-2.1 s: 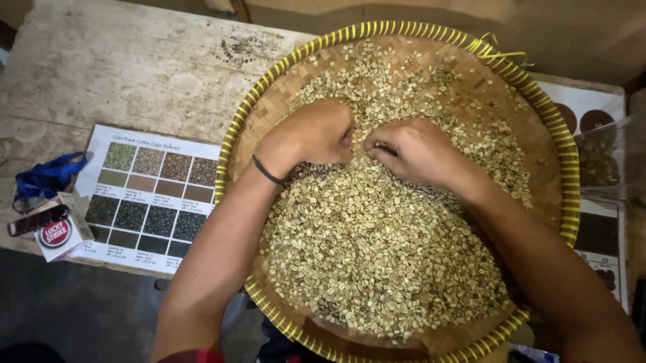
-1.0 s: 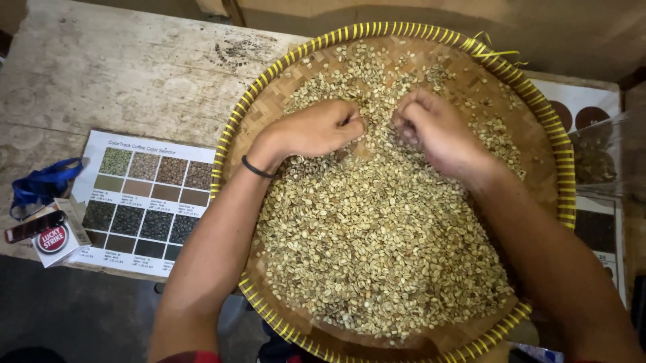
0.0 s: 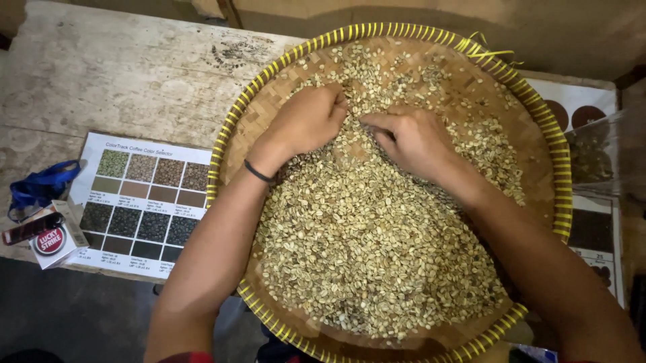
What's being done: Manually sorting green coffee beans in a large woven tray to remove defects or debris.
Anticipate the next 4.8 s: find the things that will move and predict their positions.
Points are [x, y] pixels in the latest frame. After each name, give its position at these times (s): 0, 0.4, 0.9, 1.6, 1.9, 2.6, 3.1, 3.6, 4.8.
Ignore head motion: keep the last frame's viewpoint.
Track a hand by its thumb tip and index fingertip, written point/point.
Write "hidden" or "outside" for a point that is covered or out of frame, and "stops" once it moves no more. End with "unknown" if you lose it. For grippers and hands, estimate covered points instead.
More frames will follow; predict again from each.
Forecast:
left hand: [345, 115]/[341, 122] [357, 132]/[359, 132] [354, 138]/[359, 134] [363, 139]/[370, 138] [360, 136]/[366, 133] [332, 151]/[343, 147] [333, 150]/[337, 147] [333, 165]/[336, 162] [329, 90]/[322, 110]
right hand: [380, 134]/[364, 126] [381, 133]/[371, 129] [385, 135]/[375, 131] [410, 114]/[400, 108] [413, 117]/[400, 126] [398, 141]/[404, 143] [384, 149]/[388, 154] [383, 150]/[390, 147] [343, 154]/[332, 159]

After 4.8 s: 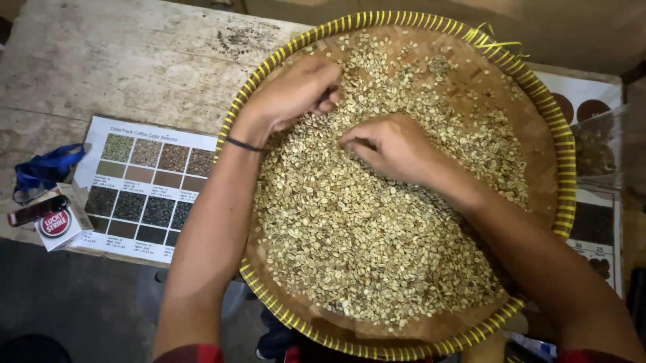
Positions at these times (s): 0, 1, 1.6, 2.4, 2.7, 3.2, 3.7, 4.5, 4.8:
left hand: [337, 75]/[330, 96] [359, 143]/[370, 149] [366, 140]/[367, 139] [378, 137]/[387, 135] [363, 140]/[366, 141] [381, 141]/[379, 147] [391, 148]/[384, 155] [395, 140]/[396, 146] [411, 140]/[411, 141]
right hand: [349, 141]/[337, 146] [421, 100]/[419, 98] [426, 119]/[421, 114] [409, 135]/[404, 140] [437, 113]/[430, 109] [414, 130]/[410, 128] [428, 125]/[422, 127] [423, 143]/[421, 147] [447, 120]/[443, 123]

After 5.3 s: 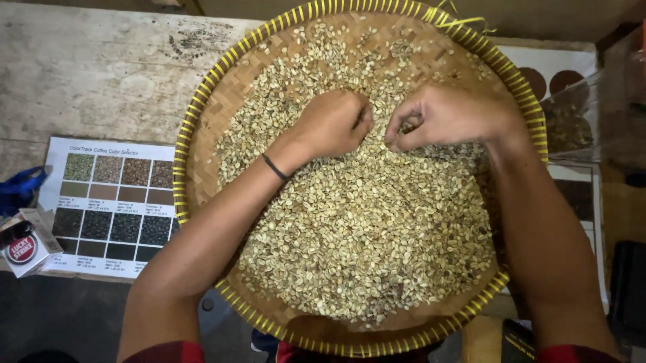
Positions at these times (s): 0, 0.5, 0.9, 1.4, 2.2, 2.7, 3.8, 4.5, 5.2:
small handful of picked coffee beans: [410, 124] [410, 117] [410, 111] hidden hidden hidden hidden hidden [406, 108]
left hand: [366, 132]/[362, 136] [358, 92]/[354, 109] [365, 101]/[366, 120] [376, 135]/[371, 148] [358, 146]/[366, 144] [351, 140]/[347, 143] [350, 121]/[363, 127] [348, 149]/[351, 146] [343, 137]/[353, 148]
right hand: [391, 148]/[390, 142] [397, 106]/[398, 109] [397, 135]/[392, 131] [415, 80]/[421, 102] [382, 140]/[382, 140] [388, 98]/[389, 126] [394, 96]/[390, 108] [373, 133]/[372, 134] [396, 129]/[393, 132]

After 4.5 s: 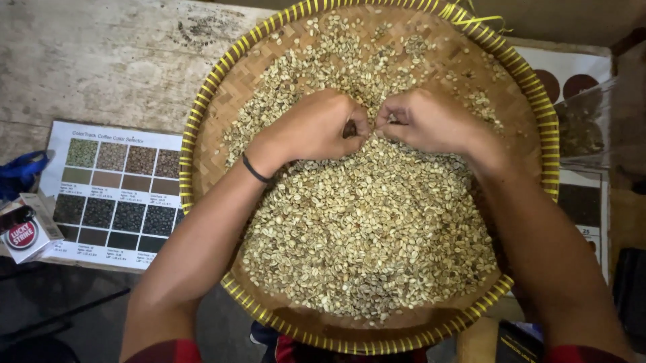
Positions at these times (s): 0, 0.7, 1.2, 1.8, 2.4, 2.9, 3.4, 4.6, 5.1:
small handful of picked coffee beans: [349, 129] hidden hidden hidden hidden [347, 94] hidden hidden [347, 118]
left hand: [359, 145]/[362, 142] [355, 132]/[364, 144] [356, 80]/[357, 99] [353, 84]/[357, 92] [336, 105]/[357, 105] [356, 107]/[364, 98] [367, 114]/[371, 120] [358, 114]/[363, 119] [360, 133]/[363, 129]
right hand: [384, 130]/[383, 130] [408, 126]/[405, 129] [392, 116]/[388, 117] [421, 60]/[418, 80] [393, 108]/[385, 103] [393, 98]/[393, 107] [399, 87]/[398, 85] [405, 84]/[401, 89] [394, 108]/[381, 122]

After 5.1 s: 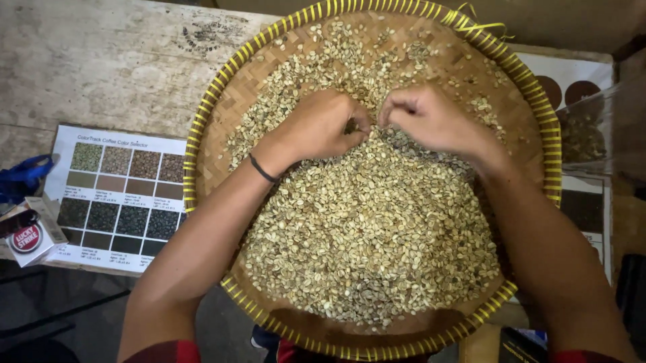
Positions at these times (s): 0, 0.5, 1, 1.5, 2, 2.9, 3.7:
left hand: [363, 141]/[366, 137] [361, 147]/[361, 149] [354, 74]/[353, 93] [362, 160]/[362, 153] [334, 125]/[347, 127] [346, 88]/[340, 101] [320, 136]/[322, 137]
right hand: [396, 117]/[384, 130] [398, 143]/[395, 143] [384, 136]/[381, 137] [379, 166]/[383, 160] [365, 146]/[353, 136] [393, 94]/[401, 107] [345, 153]/[336, 152]

